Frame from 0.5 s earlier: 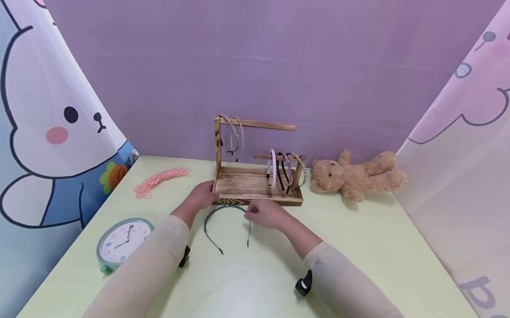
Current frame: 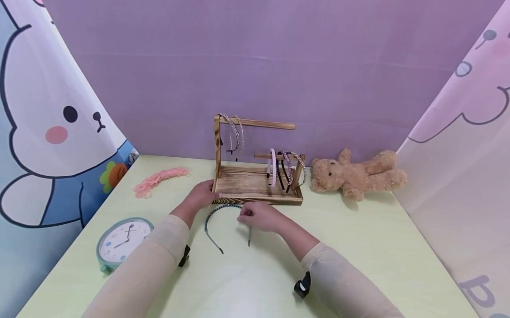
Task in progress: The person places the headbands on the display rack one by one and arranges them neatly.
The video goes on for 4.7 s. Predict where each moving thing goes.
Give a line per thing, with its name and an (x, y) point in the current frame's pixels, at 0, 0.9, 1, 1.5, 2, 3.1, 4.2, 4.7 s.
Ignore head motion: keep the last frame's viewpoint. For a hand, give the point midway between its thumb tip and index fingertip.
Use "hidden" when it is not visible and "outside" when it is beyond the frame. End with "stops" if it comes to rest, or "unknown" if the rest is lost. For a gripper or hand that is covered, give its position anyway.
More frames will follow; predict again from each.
blue patterned headband: (225, 206) (252, 207) (253, 207) (243, 211) (256, 204) (312, 130) (283, 116) (259, 119)
right hand: (238, 220) (239, 240) (241, 239) (245, 227) (259, 216) (305, 158) (282, 137) (261, 141)

